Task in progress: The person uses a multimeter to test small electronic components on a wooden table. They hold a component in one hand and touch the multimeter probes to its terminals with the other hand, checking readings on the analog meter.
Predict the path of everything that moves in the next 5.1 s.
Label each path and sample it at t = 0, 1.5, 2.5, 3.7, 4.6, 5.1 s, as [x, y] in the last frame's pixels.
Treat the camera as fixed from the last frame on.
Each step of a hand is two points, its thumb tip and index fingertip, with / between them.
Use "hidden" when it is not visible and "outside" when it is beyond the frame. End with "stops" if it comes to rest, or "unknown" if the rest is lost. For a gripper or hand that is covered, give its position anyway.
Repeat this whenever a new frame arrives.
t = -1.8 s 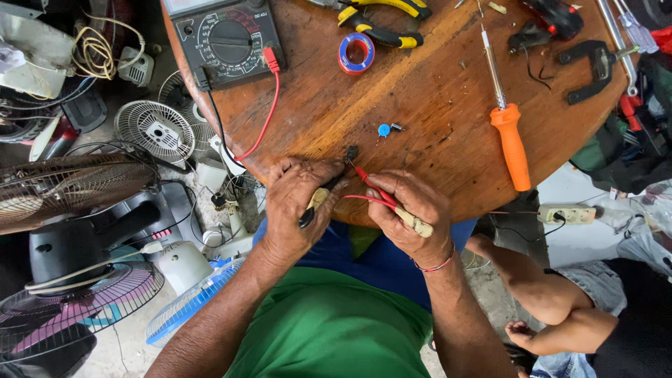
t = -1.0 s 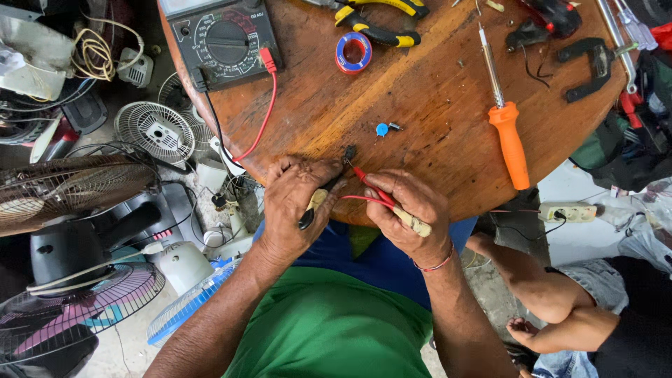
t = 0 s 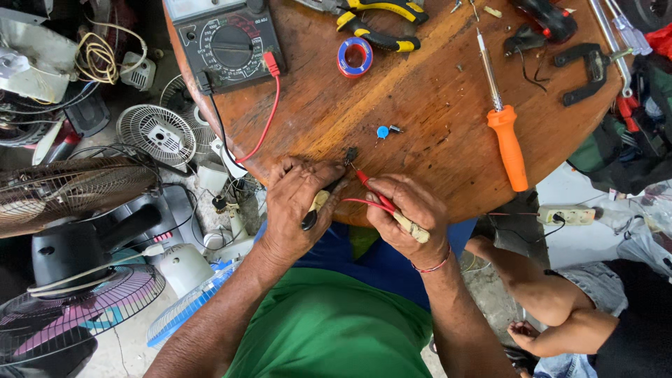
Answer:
red multimeter probe: [390, 206] [402, 197] [392, 199] [387, 207] [380, 187] [384, 188]
black multimeter probe: [320, 198] [322, 199] [321, 203] [316, 205] [310, 204] [295, 200]
left hand: [344, 184]/[346, 169] [341, 189]/[345, 171] [333, 193]/[346, 172] [333, 194]/[344, 174] [328, 194]/[333, 171] [325, 185]/[321, 168]
right hand: [371, 191]/[370, 188] [379, 180]/[379, 176] [370, 183]/[370, 179] [365, 195]/[359, 181] [363, 179]/[357, 158] [363, 176]/[365, 155]

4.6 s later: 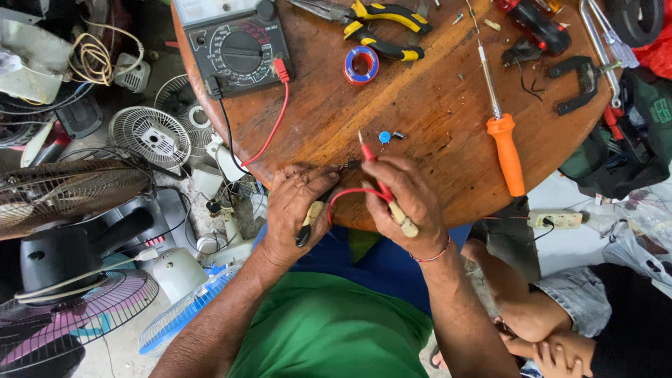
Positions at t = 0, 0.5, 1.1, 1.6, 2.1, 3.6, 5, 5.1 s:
black multimeter probe: [316, 208] [302, 204] [314, 205] [328, 200] [332, 196] [329, 194] stops
left hand: [335, 198]/[340, 175] [331, 189]/[328, 172] [341, 185]/[336, 171] [350, 190]/[347, 173] [350, 188]/[348, 168] [349, 182]/[348, 167] stops
right hand: [368, 183]/[364, 162] [368, 180]/[372, 160] [367, 178]/[369, 154] [371, 187]/[377, 165] [373, 189]/[378, 171] [359, 179]/[362, 156] [358, 175]/[369, 150] [364, 181]/[374, 156]

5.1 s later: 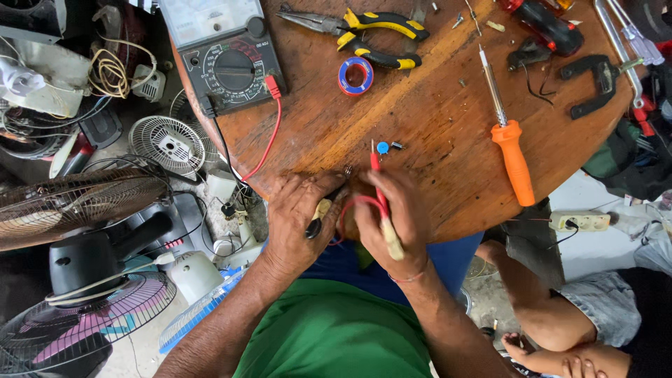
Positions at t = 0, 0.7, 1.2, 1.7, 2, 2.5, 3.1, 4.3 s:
red multimeter probe: [383, 205] [383, 225] [382, 219] [382, 219] [383, 219] [383, 219] [382, 220] [349, 192]
black multimeter probe: [324, 206] [326, 208] [327, 208] [327, 208] [328, 208] [327, 208] [326, 209] [281, 254]
left hand: [341, 197]/[341, 181] [343, 197]/[345, 183] [344, 197]/[344, 182] [346, 197]/[348, 181] [347, 196]/[347, 183] [348, 196]/[346, 181] [347, 195]/[345, 182] [291, 224]/[298, 212]
right hand: [362, 194]/[369, 170] [362, 208]/[364, 198] [360, 203]/[366, 198] [362, 203]/[365, 199] [361, 202]/[365, 201] [362, 201]/[365, 199] [362, 202]/[365, 198] [334, 187]/[333, 166]

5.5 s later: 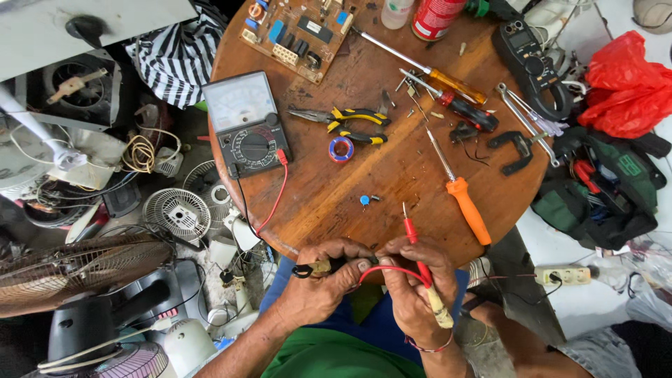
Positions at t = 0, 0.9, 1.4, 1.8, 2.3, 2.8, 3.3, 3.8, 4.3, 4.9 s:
red multimeter probe: [424, 271] [398, 272] [396, 269] [396, 270] [395, 271] [394, 270] [429, 284] [429, 321] [446, 361] outside
black multimeter probe: [328, 267] [342, 69] [345, 141] [333, 132] [313, 66] [312, 122] [343, 180] [354, 292] [314, 314] outside
black cylindrical capacitor: hidden hidden [296, 105] [296, 105] hidden hidden hidden hidden [400, 306] [416, 337]
yellow and black pliers: [344, 122] [344, 122] [363, 148] [348, 160] stops
blue and red solder spool: [341, 149] [341, 149] [339, 169] [332, 182] stops
left hand: [367, 262]/[374, 261] [344, 80]/[328, 84] [348, 156]/[342, 134] [344, 135]/[340, 122] [293, 62]/[299, 57] [307, 118]/[296, 104] [371, 191]/[374, 190] [390, 296]/[394, 295] [354, 323]/[352, 305] outside
right hand: [387, 260]/[404, 254] [382, 263]/[385, 257] [379, 261]/[384, 256] [381, 261]/[384, 256] [380, 263]/[383, 255] [381, 260]/[381, 253] [413, 271]/[418, 264] [394, 300]/[409, 291] [403, 338]/[430, 331] outside/[453, 372]

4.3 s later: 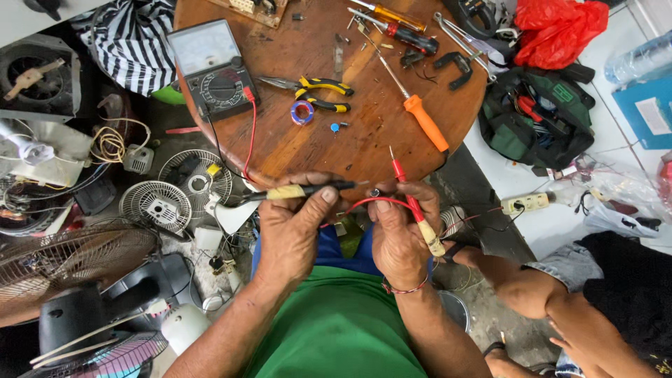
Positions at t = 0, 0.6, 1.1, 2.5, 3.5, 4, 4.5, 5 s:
red multimeter probe: [416, 208] [434, 215] [419, 237] [398, 211] [419, 255] [412, 240] [414, 235] [410, 230]
black multimeter probe: [299, 190] [369, 279] [359, 269] [318, 238] [296, 235] [304, 253] [307, 252] [310, 250]
black cylindrical capacitor: [375, 192] [391, 208] [377, 219] [353, 214] [329, 209] [337, 225] [338, 224] [341, 220]
left hand: [334, 188]/[332, 182] [375, 286]/[379, 245] [363, 245]/[348, 245] [349, 230]/[347, 214] [322, 226]/[316, 211] [333, 240]/[330, 226] [332, 241]/[330, 226] [334, 248]/[331, 219]
right hand: [378, 200]/[400, 188] [402, 217]/[420, 202] [388, 226]/[402, 228] [361, 213]/[380, 204] [406, 261]/[394, 235] [377, 237]/[379, 236] [374, 241]/[375, 236] [380, 230]/[377, 231]

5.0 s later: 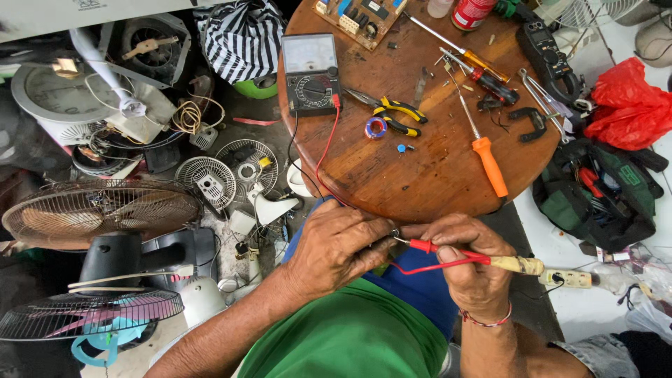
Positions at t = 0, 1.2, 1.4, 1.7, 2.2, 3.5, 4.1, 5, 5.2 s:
red multimeter probe: [470, 255] [426, 200] [428, 169] [421, 149] [432, 163] [456, 243] [458, 248] [484, 290] [494, 287]
black multimeter probe: [368, 248] [364, 189] [359, 178] [346, 189] [342, 177] [389, 211] [390, 222] [381, 230] [382, 234]
black cylindrical capacitor: [395, 232] [409, 182] hidden hidden hidden hidden hidden hidden hidden
small dark capacitor with silver top: [411, 148] [411, 148] [411, 148] [411, 144] [414, 152] [415, 213] [413, 220] [421, 219] [420, 225]
left hand: [391, 252]/[394, 225] [388, 185]/[388, 186] [377, 172]/[379, 175] [358, 162]/[363, 166] [351, 164]/[357, 162] [409, 208]/[415, 202] [414, 220]/[419, 214] [406, 225]/[409, 222] [407, 230]/[412, 228]
right hand: [441, 247]/[435, 248] [413, 186]/[412, 180] [422, 163]/[424, 160] [423, 146]/[420, 134] [415, 156]/[415, 149] [422, 221]/[426, 211] [422, 223]/[421, 213] [429, 272]/[443, 258] [435, 257]/[447, 246]

